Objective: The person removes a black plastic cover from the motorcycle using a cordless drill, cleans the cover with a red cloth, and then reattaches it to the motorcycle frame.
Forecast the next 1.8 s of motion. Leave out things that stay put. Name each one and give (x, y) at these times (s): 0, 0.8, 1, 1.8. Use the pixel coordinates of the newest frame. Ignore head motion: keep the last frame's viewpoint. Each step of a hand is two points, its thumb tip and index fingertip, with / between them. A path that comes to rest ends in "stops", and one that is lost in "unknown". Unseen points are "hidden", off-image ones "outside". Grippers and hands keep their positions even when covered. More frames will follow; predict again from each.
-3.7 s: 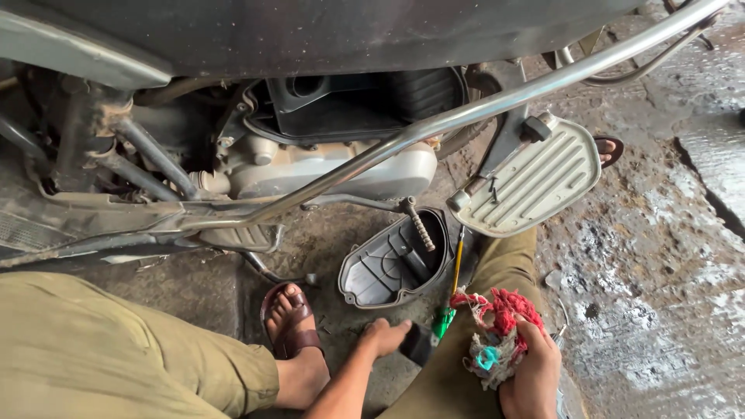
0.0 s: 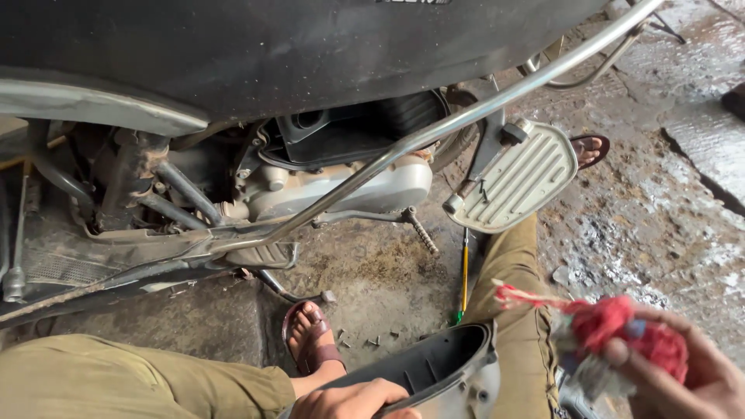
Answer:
large black plastic air filter cover: (425, 378) (445, 364) (442, 366) (427, 369)
red multicolored cleaning rag: (617, 347) (495, 380) (493, 379) (484, 379)
left hand: (404, 414)/(398, 399) (416, 377)/(408, 384) (413, 381)/(408, 385) (400, 376)/(398, 382)
right hand: (613, 352)/(613, 319) (466, 384)/(472, 372) unknown

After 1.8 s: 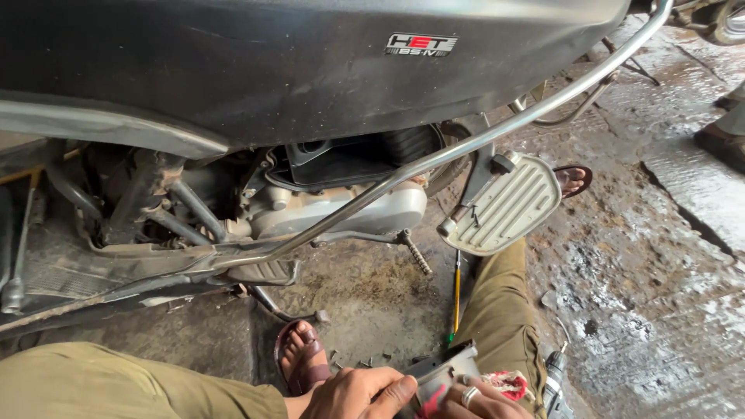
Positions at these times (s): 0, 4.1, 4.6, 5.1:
large black plastic air filter cover: (433, 379) hidden (416, 392) (418, 405)
red multicolored cleaning rag: (487, 390) hidden (509, 383) (464, 402)

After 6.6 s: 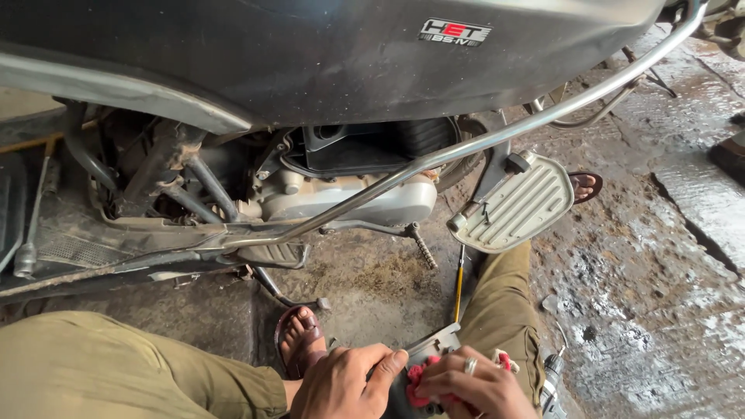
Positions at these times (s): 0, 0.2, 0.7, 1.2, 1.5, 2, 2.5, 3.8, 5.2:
large black plastic air filter cover: (413, 370) (394, 357) (361, 289) (406, 282) (400, 288) (397, 294) (400, 288) (390, 283) (344, 330)
red multicolored cleaning rag: (448, 382) (487, 356) (493, 347) (516, 310) (513, 303) (459, 267) (474, 321) (425, 338) (576, 358)
left hand: (400, 350)/(387, 370) (383, 326)/(368, 346) (345, 268)/(335, 278) (402, 268)/(384, 269) (402, 273)/(383, 273) (407, 278)/(386, 274) (403, 277)/(387, 280) (393, 259)/(377, 270) (334, 251)/(285, 313)
right hand: (448, 387)/(435, 388) (493, 354)/(482, 343) (521, 335)/(525, 315) (555, 293)/(558, 276) (544, 288)/(538, 266) (479, 291)/(458, 259) (501, 303)/(484, 276) (438, 309)/(441, 293) (416, 379)/(423, 370)

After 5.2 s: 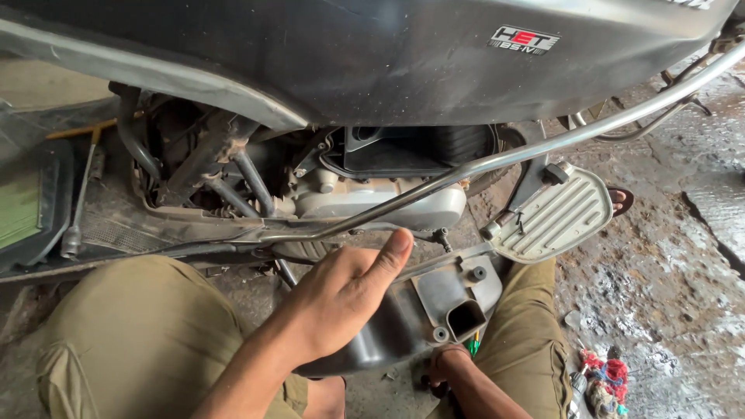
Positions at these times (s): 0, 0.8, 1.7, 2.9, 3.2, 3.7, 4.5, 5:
large black plastic air filter cover: (402, 317) (418, 343) (454, 336) (463, 328) (465, 329) (472, 325) (468, 331) (476, 328)
small black plastic intake cap: (435, 382) (536, 335) (512, 362) (503, 372) (513, 370) (518, 369) stops
left hand: (398, 240)/(342, 297) (438, 278)/(371, 324) (472, 393)/(454, 329) (473, 394)/(456, 328) (473, 394)/(455, 329) (475, 395)/(455, 325) (475, 399)/(450, 326) (486, 390)/(461, 333)
right hand: (433, 382)/(439, 374) (542, 364)/(565, 303) (543, 391)/(560, 335) (552, 394)/(554, 360) (555, 385)/(567, 353) (553, 386)/(565, 346) (554, 395)/(560, 343) (571, 389)/(560, 341)

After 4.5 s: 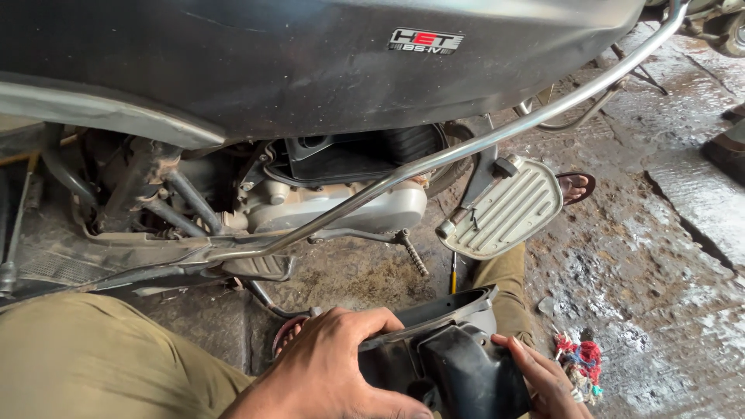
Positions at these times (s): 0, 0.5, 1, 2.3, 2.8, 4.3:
large black plastic air filter cover: (410, 345) (415, 342) (399, 332) (394, 341) (390, 341) (384, 359)
small black plastic intake cap: (471, 371) (470, 371) (456, 335) (477, 366) (439, 366) (439, 344)
left hand: outside/(395, 339) (421, 410)/(404, 346) (396, 369)/(380, 317) (410, 358)/(389, 325) (401, 340)/(396, 339) (410, 345)/(402, 343)
right hand: (513, 397)/(517, 342) (528, 390)/(517, 340) (517, 385)/(554, 327) (522, 382)/(532, 359) (461, 381)/(453, 353) (435, 388)/(488, 329)

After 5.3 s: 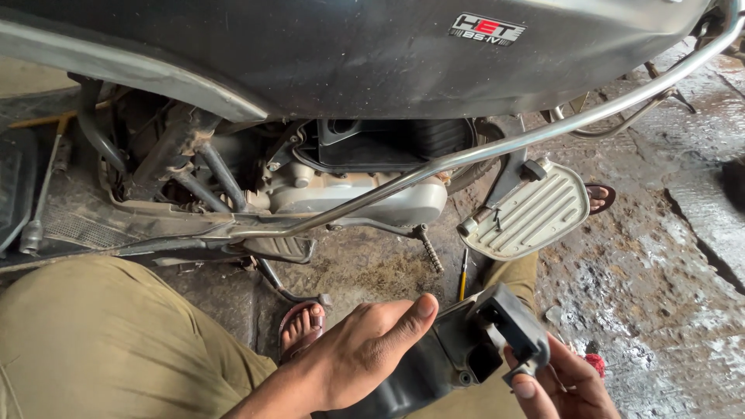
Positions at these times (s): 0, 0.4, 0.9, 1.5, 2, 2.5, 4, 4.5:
large black plastic air filter cover: (419, 367) (412, 374) (408, 374) (404, 372) (427, 323) (389, 338) (388, 300) (383, 292)
small black plastic intake cap: (512, 329) (489, 335) (481, 336) (472, 339) (448, 356) (426, 322) (422, 326) (419, 319)
left hand: (429, 297)/(394, 346) (426, 290)/(394, 347) (425, 288)/(393, 353) (443, 312)/(427, 335) (429, 350)/(423, 335) (420, 324)/(413, 302) (433, 347)/(411, 311) (429, 342)/(408, 306)
right hand: (530, 373)/(544, 344) (493, 377)/(528, 349) (478, 383)/(521, 357) (463, 387)/(510, 344) (444, 395)/(497, 359) (529, 357)/(543, 333) (477, 319)/(472, 308) (462, 302)/(455, 286)

